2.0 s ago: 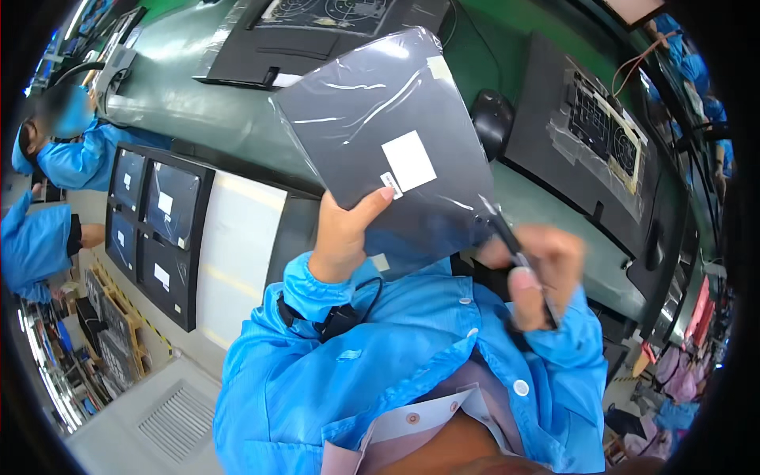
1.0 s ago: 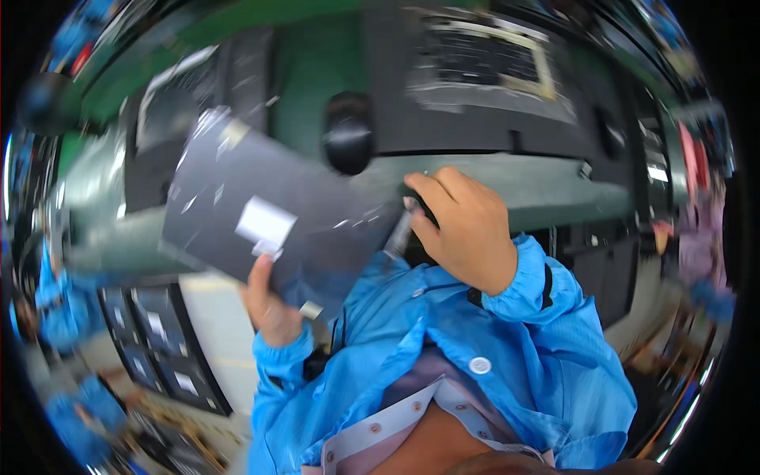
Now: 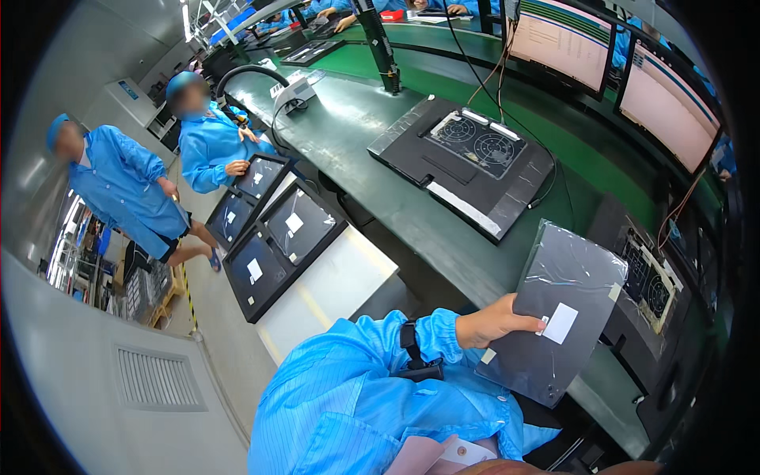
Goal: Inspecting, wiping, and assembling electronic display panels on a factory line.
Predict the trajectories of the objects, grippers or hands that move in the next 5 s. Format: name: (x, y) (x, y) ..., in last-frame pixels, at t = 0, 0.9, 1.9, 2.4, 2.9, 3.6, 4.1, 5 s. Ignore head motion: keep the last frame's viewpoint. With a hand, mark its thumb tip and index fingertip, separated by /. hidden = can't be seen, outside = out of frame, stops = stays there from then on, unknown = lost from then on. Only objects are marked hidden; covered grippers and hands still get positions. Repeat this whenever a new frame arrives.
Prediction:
film-wrapped grey tablet with white labels: (556, 313) (388, 235) (301, 326) (305, 273) (318, 258) stops
black foam tray: outside outside (300, 280) stops
black foam tray: hidden hidden hidden hidden (671, 214) (645, 197) (628, 181) (717, 308)
film-wrapped tablet with black screen: hidden hidden hidden hidden (689, 239) (674, 216) (702, 254) hidden
film-wrapped tablet with black screen: hidden hidden hidden hidden (651, 190) (622, 172) (614, 167) (720, 262)
left hand: (545, 324)/(555, 304) (347, 240)/(362, 222) (279, 333)/(292, 327) (287, 272)/(298, 268) (289, 246)/(265, 237) (554, 302)/(557, 299) (555, 296)/(557, 294) (543, 295)/(544, 296)

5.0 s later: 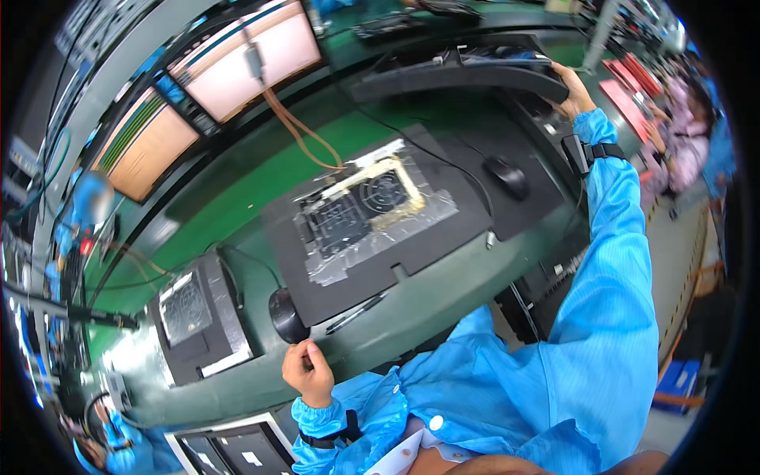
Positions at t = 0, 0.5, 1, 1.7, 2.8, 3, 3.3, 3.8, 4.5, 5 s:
black foam tray: (461, 76) (579, 124) (578, 127) (567, 121) stops
film-wrapped tablet with black screen: (511, 57) (613, 151) (613, 156) (607, 163) (530, 252) (443, 323) (258, 429) (226, 429) (243, 405) (231, 386)
film-wrapped tablet with black screen: (416, 59) (559, 93) (560, 95) (551, 97) stops
left hand: (311, 343)/(312, 342) (313, 344)/(315, 343) (309, 341)/(311, 339) (309, 345)/(312, 342) (351, 363)/(341, 346) (290, 409)/(346, 361) (232, 437)/(248, 406) (227, 463)/(218, 440) (244, 420)/(248, 401) (269, 421)/(265, 407)
right hand: (546, 64)/(538, 67) (630, 175)/(625, 168) (629, 180)/(620, 177) (609, 184)/(627, 180) unknown

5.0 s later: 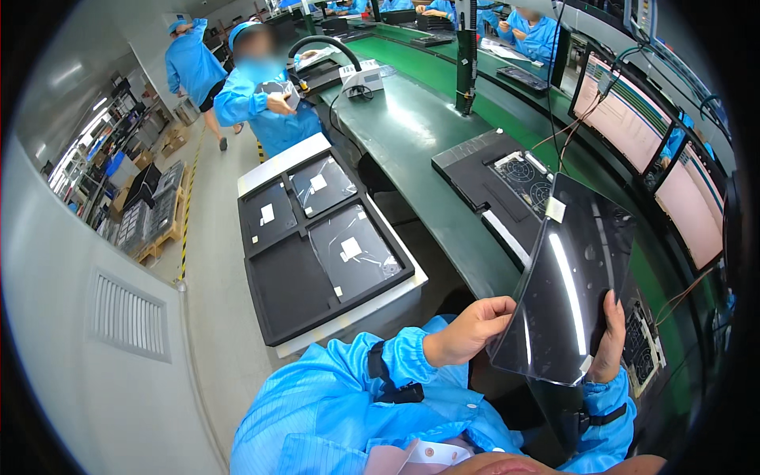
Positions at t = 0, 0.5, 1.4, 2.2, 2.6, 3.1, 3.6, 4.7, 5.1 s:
film-wrapped tablet with black screen: (568, 283) (604, 274) (523, 300) (448, 238) (450, 221) (467, 220) (469, 221) (531, 189) (530, 195)
black cable with black plug: (569, 256) (569, 256) (569, 256) (569, 256) (567, 268) (527, 244) (524, 254) (565, 236) (569, 239)
left hand: (511, 317)/(526, 312) (485, 288)/(509, 297) (479, 310)/(501, 294) (426, 256)/(434, 235) (420, 224)/(433, 222) (441, 224)/(456, 219) (450, 228)/(462, 221) (527, 215)/(519, 234) (496, 208)/(496, 168)
right hand: (614, 291)/(595, 278) (648, 285)/(634, 272) (565, 290)/(549, 284) (577, 288)/(585, 274) (573, 277)/(575, 269) (532, 257)/(535, 247) (531, 268)/(534, 256) (549, 251)/(552, 231) (540, 255)/(547, 238)

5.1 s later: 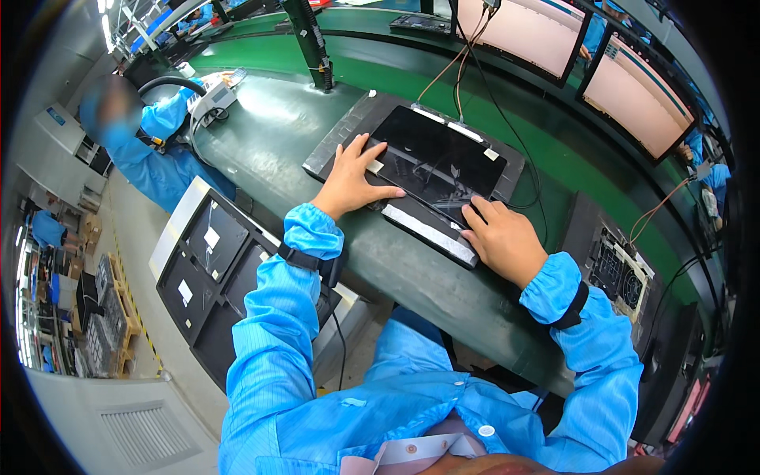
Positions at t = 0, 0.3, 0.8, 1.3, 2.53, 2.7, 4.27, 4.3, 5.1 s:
film-wrapped tablet with black screen: (695, 356) (695, 356) (695, 356) (695, 356) hidden hidden (535, 364) (535, 364) (547, 363)
left hand: (398, 192)/(381, 144) (399, 192)/(381, 145) (398, 201)/(385, 155) (490, 309)/(474, 320) (529, 321)/(522, 326) (550, 346)/(557, 345) (496, 364)/(514, 358) (495, 364)/(514, 359) (493, 392)/(508, 384)
right hand: (469, 234)/(471, 211) (471, 231)/(475, 214) (466, 290)/(465, 251) (668, 370)/(679, 363) unknown

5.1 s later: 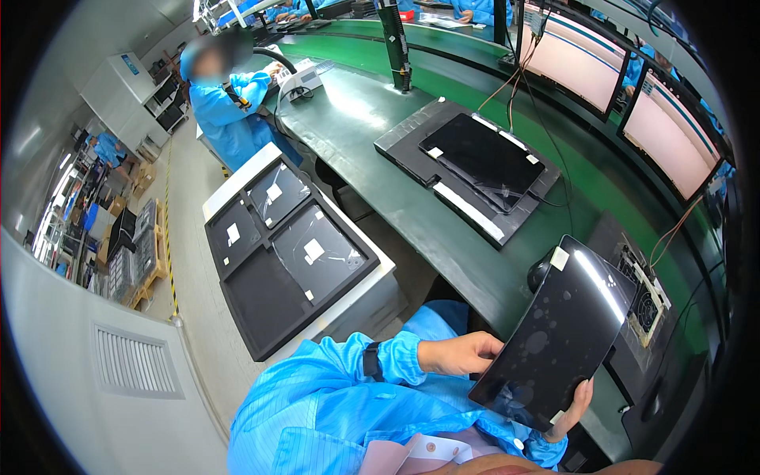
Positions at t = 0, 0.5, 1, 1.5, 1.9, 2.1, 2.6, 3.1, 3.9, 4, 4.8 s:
film-wrapped tablet with black screen: (556, 335) (587, 332) (594, 336) (573, 347) (546, 295) (541, 265) (507, 223) (511, 235) (504, 250) (506, 251) (638, 307)
black cable with white plug: (625, 408) (625, 408) (625, 408) (625, 408) (626, 410) (624, 409) (613, 416) (586, 336) (551, 301) (552, 304) (675, 355)
left hand: (499, 372)/(515, 370) (506, 352)/(504, 360) (523, 367)/(548, 362) (506, 351)/(526, 338) (490, 302)/(510, 280) (492, 275)/(512, 252) (465, 229)/(477, 216) (479, 236)/(485, 236) (482, 260)/(498, 251) (483, 263)/(500, 260) (571, 386)/(585, 371)
right hand: (589, 382)/(583, 357) (606, 392)/(608, 372) (605, 382)/(605, 359) (574, 378)/(562, 361) (642, 408)/(649, 399) (629, 416)/(637, 402) (620, 426)/(627, 417) (589, 358)/(601, 343) (559, 323)/(568, 310) (560, 327)/(569, 314) (669, 363)/(668, 346)

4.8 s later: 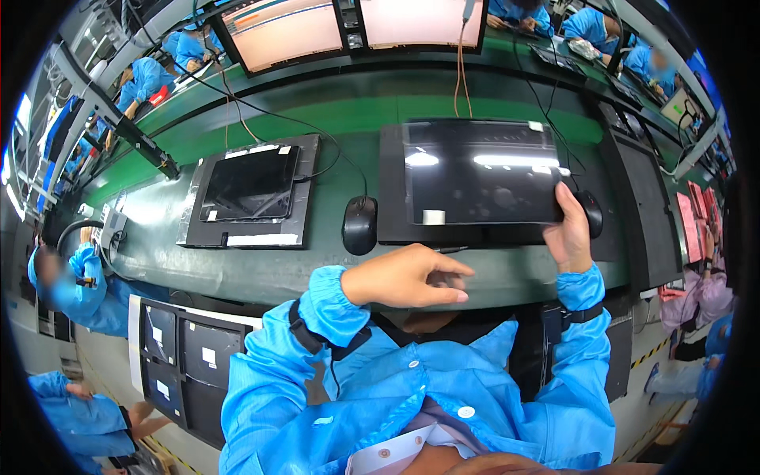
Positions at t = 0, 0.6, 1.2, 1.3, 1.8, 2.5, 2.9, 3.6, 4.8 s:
black foam tray: (645, 208) (645, 208) (645, 208) (645, 208) (645, 208) (665, 260) (631, 373) hidden hidden
black cable with white plug: (564, 172) (553, 177) (547, 180) (547, 180) (547, 180) (547, 180) (547, 180) (547, 180) hidden
left hand: (458, 301)/(468, 273) (450, 224)/(433, 164) (448, 218)/(433, 172) (447, 217)/(434, 172) (429, 322)/(439, 300) (387, 312)/(390, 305) (385, 312)/(389, 304) (391, 320)/(395, 310) (394, 306)/(389, 298)
right hand: (564, 184)/(547, 173) (550, 181)/(537, 180) (535, 222)/(537, 189) (535, 222)/(537, 189) (615, 229)/(643, 201) (669, 341)/(665, 340) (588, 418)/(586, 413) (586, 263)/(585, 251) (588, 128)/(587, 124)

